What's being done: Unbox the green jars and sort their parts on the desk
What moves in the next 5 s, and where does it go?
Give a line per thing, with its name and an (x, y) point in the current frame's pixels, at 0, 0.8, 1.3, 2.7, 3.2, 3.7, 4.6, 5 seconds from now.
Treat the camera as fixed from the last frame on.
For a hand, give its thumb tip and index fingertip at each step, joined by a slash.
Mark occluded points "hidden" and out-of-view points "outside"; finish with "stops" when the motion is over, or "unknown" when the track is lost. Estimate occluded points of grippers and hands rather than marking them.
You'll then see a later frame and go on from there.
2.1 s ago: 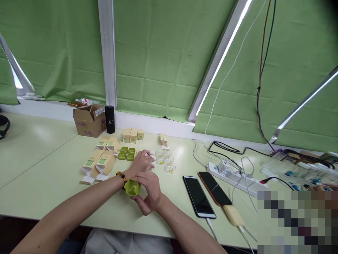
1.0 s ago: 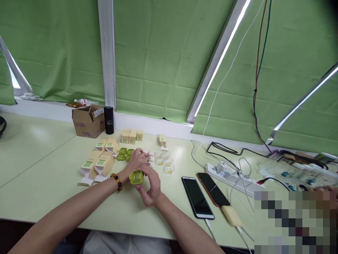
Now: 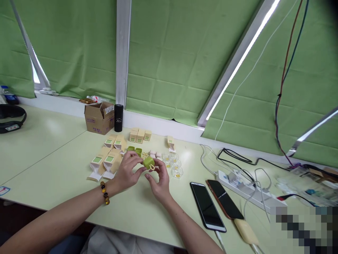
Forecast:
green square jar lid: (149, 163) (150, 167) (150, 167) (149, 165) (148, 168) (147, 170) (149, 167) (147, 165)
small gold lid loop: (152, 168) (146, 163) (144, 166) (149, 165) hidden hidden (149, 167) (148, 166)
left hand: (144, 167)/(145, 164) (143, 166)/(148, 160) (144, 166)/(147, 165) (148, 170)/(150, 158) (145, 169)/(149, 162) (143, 171)/(151, 164) (144, 169)/(149, 161) (142, 166)/(148, 158)
right hand: (147, 173)/(153, 161) (148, 172)/(151, 162) (148, 173)/(150, 161) (152, 171)/(152, 159) (153, 170)/(150, 166) (154, 168)/(149, 168) (154, 170)/(149, 170) (154, 171)/(149, 171)

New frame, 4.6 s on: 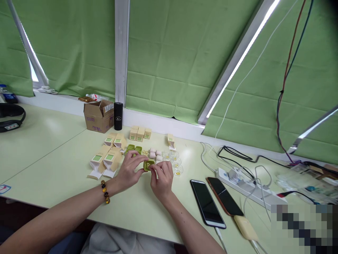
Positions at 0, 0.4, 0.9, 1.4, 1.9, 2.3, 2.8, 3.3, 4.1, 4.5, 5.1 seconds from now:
green square jar lid: (149, 165) (147, 163) (132, 153) (131, 153) (137, 148) (137, 148) (138, 160) (137, 163) stops
left hand: (144, 167)/(149, 159) (142, 164)/(148, 156) (137, 152)/(136, 147) (137, 152)/(137, 151) (135, 146)/(139, 151) (134, 147)/(136, 152) (137, 162)/(135, 166) (137, 165)/(133, 169) (136, 164)/(133, 168) (137, 161)/(138, 161) (134, 145)/(136, 146)
right hand: (154, 167)/(149, 168) (154, 169)/(149, 169) (154, 163)/(150, 165) (150, 160)/(147, 162) (151, 165)/(149, 168) (145, 173)/(144, 175) (151, 173)/(146, 168) (151, 171)/(146, 167) (148, 169)/(146, 167) (149, 171)/(147, 168) (143, 178)/(143, 179)

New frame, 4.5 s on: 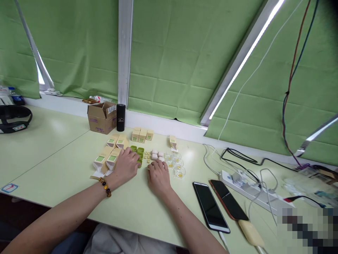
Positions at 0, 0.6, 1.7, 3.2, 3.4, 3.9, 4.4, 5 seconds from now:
cream carton with green label: (149, 135) (149, 135) (150, 135) (149, 166) (149, 165) (149, 163) stops
left hand: (139, 162)/(140, 162) (136, 146)/(139, 147) (148, 140)/(151, 131) (149, 157)/(144, 152) (144, 154)/(144, 152) (147, 165)/(153, 159) (142, 166)/(146, 156) (140, 164)/(147, 162)
right hand: (152, 172)/(149, 170) (145, 179)/(145, 180) (142, 181)/(143, 179) (148, 173)/(154, 156) (148, 172)/(155, 156) (151, 172)/(158, 156) (158, 167)/(161, 156) (155, 170)/(158, 159)

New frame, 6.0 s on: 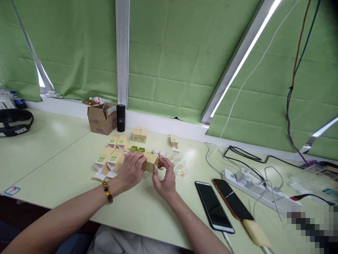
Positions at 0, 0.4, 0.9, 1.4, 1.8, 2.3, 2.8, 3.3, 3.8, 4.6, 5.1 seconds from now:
cream carton with green label: (150, 162) (151, 162) (153, 162) (152, 162) (151, 162) (148, 161) (142, 152) (141, 146) (146, 154) (154, 157) (153, 158)
clear jar with green lid: hidden hidden hidden hidden hidden hidden (160, 163) (147, 180) stops
left hand: (141, 166)/(147, 160) (140, 167)/(149, 159) (142, 167)/(150, 163) (141, 166)/(153, 154) (140, 165)/(152, 154) (140, 165)/(155, 160) (136, 158)/(144, 146) (137, 150)/(137, 144) (141, 153)/(145, 152) (147, 165)/(148, 152) (147, 166)/(148, 152)
right hand: (156, 169)/(161, 158) (163, 166)/(163, 157) (168, 163)/(169, 154) (162, 169)/(156, 160) (160, 166)/(157, 166) (158, 163)/(157, 166) (168, 160)/(167, 163) (150, 175)/(149, 176) (155, 164)/(154, 159) stops

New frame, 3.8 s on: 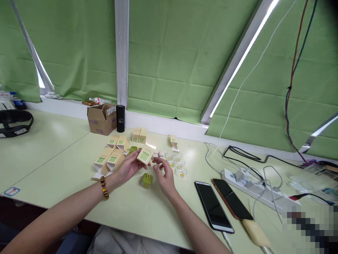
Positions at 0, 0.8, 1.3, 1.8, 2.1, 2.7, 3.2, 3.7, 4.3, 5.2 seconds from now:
cream carton with green label: (146, 155) (154, 157) (152, 158) (150, 158) (150, 158) (153, 157) (153, 159) (152, 160) (155, 163) (149, 173)
left hand: (140, 153)/(144, 152) (146, 165)/(148, 152) (147, 166)/(148, 152) (146, 167)/(147, 153) (146, 167)/(147, 153) (149, 169)/(149, 154) (145, 164)/(148, 154) (151, 168)/(148, 154) (143, 158)/(147, 156) (144, 167)/(143, 167)
right hand: (154, 164)/(154, 159) (158, 161)/(156, 158) (155, 162)/(154, 158) (153, 163)/(153, 159) (152, 163)/(153, 158) (157, 160)/(154, 160) (159, 160)/(156, 161) (159, 160)/(152, 163) (161, 159)/(157, 158) (162, 163)/(167, 155)

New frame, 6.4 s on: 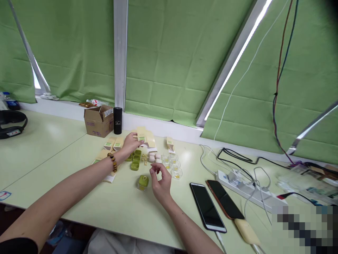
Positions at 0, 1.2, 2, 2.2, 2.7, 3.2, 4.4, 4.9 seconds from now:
cream carton with green label: (145, 140) hidden (163, 143) stops
clear jar with green lid: (143, 183) (143, 183) (143, 183) (143, 183) (144, 182) (145, 166) (144, 163) (146, 164)
right hand: (152, 169)/(151, 166) (153, 169)/(151, 165) (153, 168)/(152, 165) (154, 167)/(153, 165) (159, 163)/(156, 162) (154, 166)/(153, 162) (145, 169)/(149, 160) (148, 169)/(149, 159)

